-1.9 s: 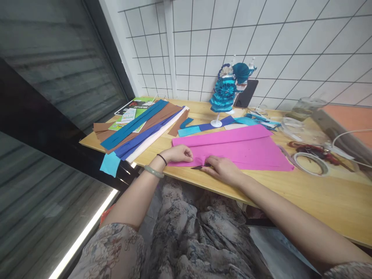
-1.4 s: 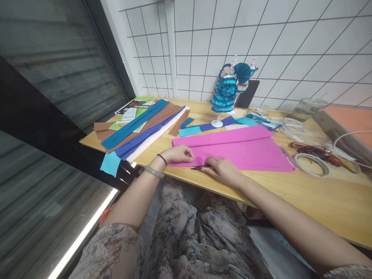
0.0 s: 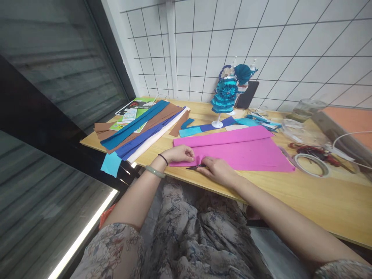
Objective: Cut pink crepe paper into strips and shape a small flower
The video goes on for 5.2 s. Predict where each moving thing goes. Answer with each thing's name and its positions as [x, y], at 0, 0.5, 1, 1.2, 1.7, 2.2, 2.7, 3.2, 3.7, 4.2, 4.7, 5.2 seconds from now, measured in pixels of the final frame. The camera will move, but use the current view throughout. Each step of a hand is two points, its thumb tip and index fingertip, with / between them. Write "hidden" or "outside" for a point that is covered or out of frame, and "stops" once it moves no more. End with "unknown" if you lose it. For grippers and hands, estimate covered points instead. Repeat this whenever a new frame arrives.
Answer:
yellow and black utility knife: [195, 168] [193, 168] [193, 168] [191, 169] [189, 167] [189, 168] [187, 168] [184, 168] [183, 168] [182, 168] [181, 168] [177, 168]
left hand: [194, 162]/[194, 160] [195, 161]/[195, 159] [183, 164]/[185, 157] stops
right hand: [199, 169]/[203, 168] [196, 169]/[201, 168] [196, 169]/[200, 167] [195, 170]/[198, 167] [193, 168]/[198, 167] [193, 169]/[198, 168] [192, 169]/[196, 167] [189, 169]/[193, 167] [188, 169]/[193, 168] [186, 169]/[191, 168] [183, 169]/[188, 168] [181, 169]/[186, 168]

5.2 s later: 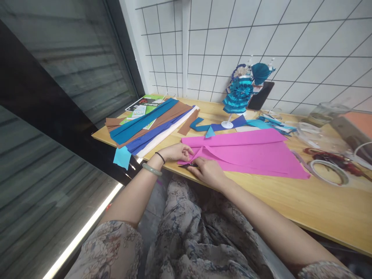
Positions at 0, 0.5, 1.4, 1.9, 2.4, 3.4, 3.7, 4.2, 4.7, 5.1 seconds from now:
pink crepe paper sheet: [244, 152] [244, 152] [244, 152] [244, 152] [244, 152] [243, 149] [240, 149] [226, 151] [222, 152] [221, 153]
pink crepe paper strip: [221, 160] [221, 161] [222, 161] [223, 161] [224, 160] [270, 183] [281, 169] [303, 149] [343, 139] [345, 136]
yellow and black utility knife: [189, 166] [186, 165] [182, 169] [295, 174] [323, 177] outside stops
left hand: [190, 162]/[193, 157] [189, 162]/[193, 156] [190, 162]/[194, 157] [191, 160]/[192, 158] [191, 157]/[188, 153] [206, 145]/[201, 133] [208, 146]/[204, 144] [185, 138]/[190, 137] [201, 149]/[200, 138] [202, 144]/[200, 145]
right hand: [190, 168]/[195, 167] [187, 167]/[192, 165] [184, 170]/[188, 167] [290, 183]/[292, 177] [323, 189]/[325, 179] [284, 200]/[269, 194] [294, 179]/[281, 177] [323, 154]/[314, 162] outside/[352, 148] outside/[367, 141]

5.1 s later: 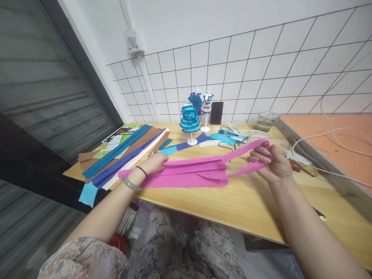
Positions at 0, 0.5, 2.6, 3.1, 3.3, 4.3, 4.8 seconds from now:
pink crepe paper sheet: [180, 172] [178, 175] hidden [122, 168] stops
pink crepe paper strip: [262, 143] [259, 155] [255, 172] [254, 174] stops
left hand: [165, 166]/[164, 167] [165, 179]/[164, 175] unknown
right hand: [271, 146]/[268, 147] [264, 146]/[264, 146] [256, 145]/[259, 146] [252, 146]/[254, 149] [251, 147]/[253, 149] [247, 148]/[250, 151] [246, 149]/[248, 152]

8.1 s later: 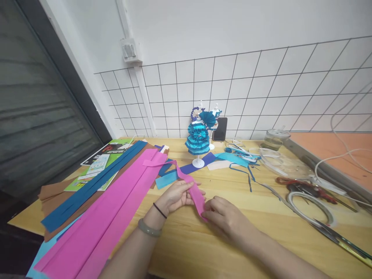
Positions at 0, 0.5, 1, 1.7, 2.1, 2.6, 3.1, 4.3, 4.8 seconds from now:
pink crepe paper strip: [186, 178] [190, 183] [192, 185] [191, 183] [193, 184] [193, 183] stops
left hand: [194, 183]/[200, 184] [199, 188]/[202, 190] [201, 191]/[204, 194] [198, 184]/[201, 189] [198, 182]/[202, 186] [200, 187]/[203, 195] [196, 181]/[197, 188] [205, 202]/[206, 193] [206, 204]/[207, 187]
right hand: [208, 218]/[204, 219] [210, 217]/[199, 208] [206, 217]/[201, 216] [205, 210]/[210, 215] [204, 209]/[209, 213] [205, 209]/[209, 213] [206, 212]/[207, 215] [205, 212]/[201, 211] [206, 204]/[205, 205]

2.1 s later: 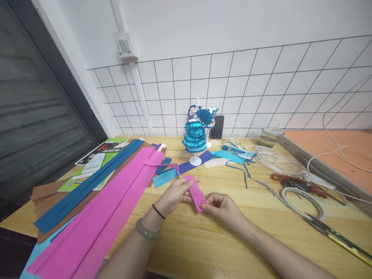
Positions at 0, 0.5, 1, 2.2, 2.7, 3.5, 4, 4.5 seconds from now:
left hand: [195, 180]/[199, 183] [197, 185]/[200, 192] [193, 179]/[194, 186] [201, 199]/[203, 190] [203, 201]/[204, 184] [205, 205]/[206, 184] [207, 207]/[208, 186] [205, 205]/[203, 194]
right hand: [201, 206]/[206, 210] [202, 206]/[206, 210] [202, 209]/[204, 212] [202, 209]/[198, 208] [203, 201]/[202, 203] [204, 200]/[201, 201] [204, 201]/[201, 201] [205, 198]/[203, 200]

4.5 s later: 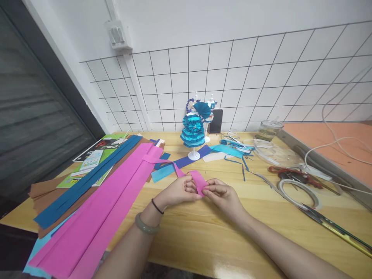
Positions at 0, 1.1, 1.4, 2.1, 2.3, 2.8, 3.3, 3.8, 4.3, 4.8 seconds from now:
left hand: [203, 198]/[201, 188] [203, 192]/[202, 186] [203, 193]/[202, 186] [203, 192]/[202, 186] [204, 193]/[203, 188] [204, 188]/[203, 183] [201, 188]/[201, 184] [201, 187]/[200, 184] [200, 191]/[200, 186] [199, 191]/[201, 187]
right hand: [203, 191]/[201, 193] [205, 188]/[204, 188] [204, 188]/[204, 192] [205, 188]/[205, 186] [202, 192]/[205, 185] [202, 193]/[203, 179] [205, 188]/[203, 179] [205, 188]/[203, 178] [206, 195]/[199, 190] [206, 194]/[201, 194]

